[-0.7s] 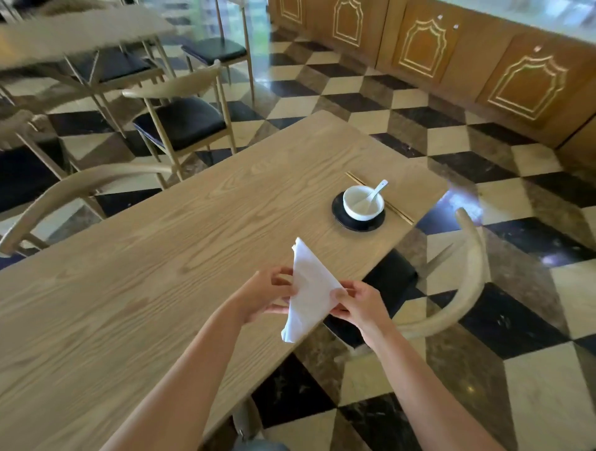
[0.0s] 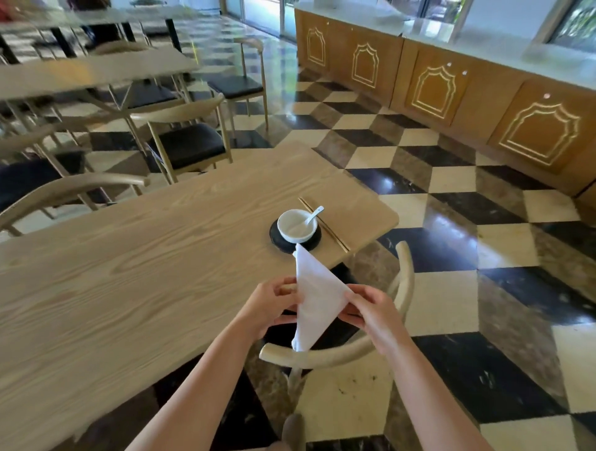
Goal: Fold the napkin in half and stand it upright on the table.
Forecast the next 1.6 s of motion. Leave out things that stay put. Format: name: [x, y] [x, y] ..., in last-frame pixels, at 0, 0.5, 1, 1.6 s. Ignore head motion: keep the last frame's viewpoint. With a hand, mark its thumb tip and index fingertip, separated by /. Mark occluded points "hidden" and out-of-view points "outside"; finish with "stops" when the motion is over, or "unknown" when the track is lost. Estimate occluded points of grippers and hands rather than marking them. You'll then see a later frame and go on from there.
white folded napkin: [316, 296] [364, 233] [365, 210] [355, 217]
left hand: [303, 295]/[305, 281] [354, 239]/[353, 228] [362, 216]/[356, 208] [352, 220]/[337, 211]
right hand: [343, 290]/[341, 288] [386, 225]/[382, 225] [378, 202]/[376, 203] [365, 209]/[362, 207]

